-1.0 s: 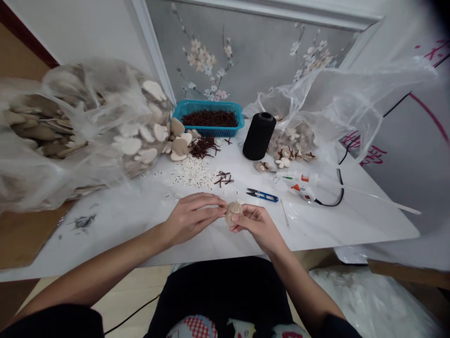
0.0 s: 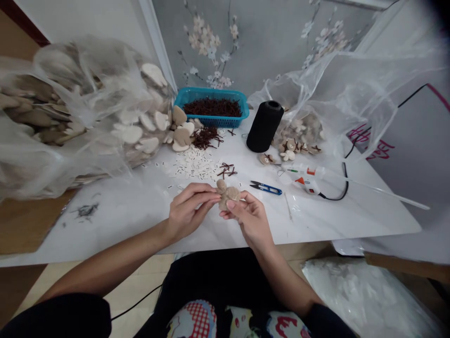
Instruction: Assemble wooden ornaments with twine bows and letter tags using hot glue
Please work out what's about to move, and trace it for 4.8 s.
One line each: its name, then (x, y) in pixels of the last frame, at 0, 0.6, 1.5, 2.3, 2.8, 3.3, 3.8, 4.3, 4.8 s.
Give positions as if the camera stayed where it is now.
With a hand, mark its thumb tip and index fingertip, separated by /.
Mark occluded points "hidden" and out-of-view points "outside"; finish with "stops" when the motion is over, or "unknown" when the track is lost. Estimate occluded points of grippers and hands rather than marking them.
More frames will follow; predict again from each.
beige bunny-shaped ornament: (228, 196) (230, 198) (234, 211) (226, 199) (226, 204) (225, 206) (228, 207) stops
blue thread snips: (266, 188) (266, 188) (266, 188) (266, 188) (266, 189) (242, 204) (239, 204) (238, 204) (259, 198)
left hand: (217, 200)/(221, 197) (216, 210)/(214, 213) (205, 222)/(200, 233) (221, 199)/(222, 199) (222, 197)/(224, 196) (223, 198)/(223, 202) (222, 198)/(223, 201) (222, 198)/(222, 202) (213, 191)/(213, 195)
right hand: (229, 201)/(232, 202) (229, 206)/(233, 206) (220, 220)/(226, 213) (249, 194)/(251, 187) (266, 191)/(268, 188) (249, 208)/(241, 200) (244, 207)/(237, 202) (244, 208)/(236, 203) (261, 201)/(256, 193)

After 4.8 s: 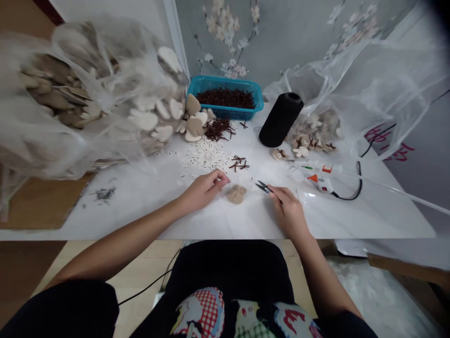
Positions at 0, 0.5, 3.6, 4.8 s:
beige bunny-shaped ornament: (236, 194) (236, 194) (231, 194) (240, 185)
blue thread snips: (269, 191) (281, 189) (280, 177) (280, 177)
white and orange hot glue gun: (320, 177) (320, 177) (316, 174) (281, 188)
left hand: (226, 181)/(225, 184) (92, 198)/(88, 206) (237, 202)/(228, 192) (237, 182)/(231, 178)
right hand: (272, 194)/(266, 186) (282, 191)/(280, 184) (306, 180)/(315, 188) (270, 196)/(284, 212)

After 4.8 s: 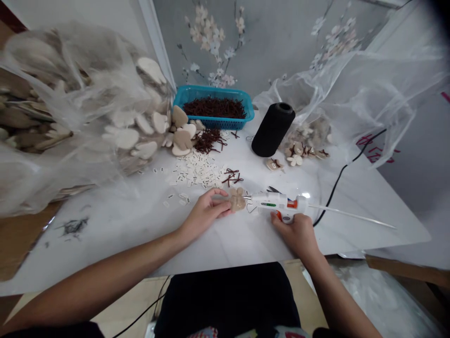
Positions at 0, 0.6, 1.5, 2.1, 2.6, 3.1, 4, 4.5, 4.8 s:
beige bunny-shaped ornament: (237, 200) (237, 200) (234, 195) (235, 195) (235, 195) (234, 192) (228, 192) stops
white and orange hot glue gun: (283, 205) (282, 204) (284, 208) (284, 208) (286, 208) (303, 203) (332, 193) stops
left hand: (234, 202)/(227, 196) (235, 203)/(228, 198) (233, 198)/(224, 194) (233, 199)/(225, 194) (232, 198)/(224, 193) (231, 197)/(222, 192) (226, 194)/(214, 193) stops

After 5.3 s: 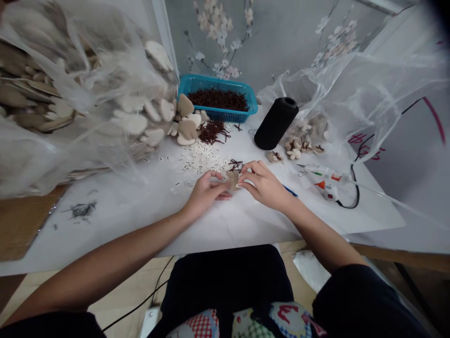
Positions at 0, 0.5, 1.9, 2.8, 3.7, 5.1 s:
beige bunny-shaped ornament: (233, 181) (235, 181) (237, 184) (234, 196) (237, 197) (241, 205)
small white letter tag: (239, 186) (239, 185) (240, 190) (234, 201) (237, 201) hidden
brown twine bow: hidden hidden (234, 163) (233, 162) (237, 193) hidden
left hand: (233, 182)/(221, 180) (234, 182)/(223, 180) (233, 185)/(219, 186) (233, 192)/(220, 191) (235, 194)/(224, 190) (226, 220)/(221, 221)
right hand: (242, 182)/(240, 185) (244, 187)/(254, 173) (239, 162)/(233, 161) (238, 158)/(236, 161) (245, 192)/(242, 192) (277, 184)/(271, 188)

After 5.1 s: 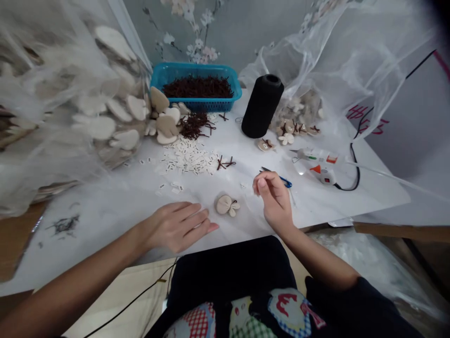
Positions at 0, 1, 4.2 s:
beige bunny-shaped ornament: (226, 205) hidden (222, 214)
left hand: (212, 223)/(205, 225) (214, 273)/(210, 294) (192, 298)/(222, 335)
right hand: (261, 180)/(256, 183) (201, 206)/(227, 218) (210, 187)/(226, 210)

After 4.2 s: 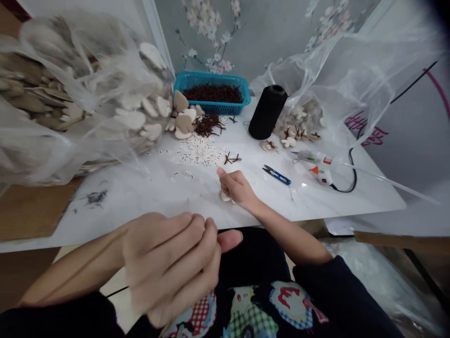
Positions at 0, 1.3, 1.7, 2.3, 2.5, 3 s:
beige bunny-shaped ornament: (226, 196) (222, 189) (227, 189) (233, 189) (233, 185) (234, 172)
brown twine bow: hidden hidden (232, 187) (233, 179) (234, 176) (235, 168)
right hand: (218, 170)/(230, 193) (225, 190)/(220, 176) (235, 193)/(233, 178) (238, 194)/(233, 188) (238, 192)/(233, 186) (247, 179)/(249, 176)

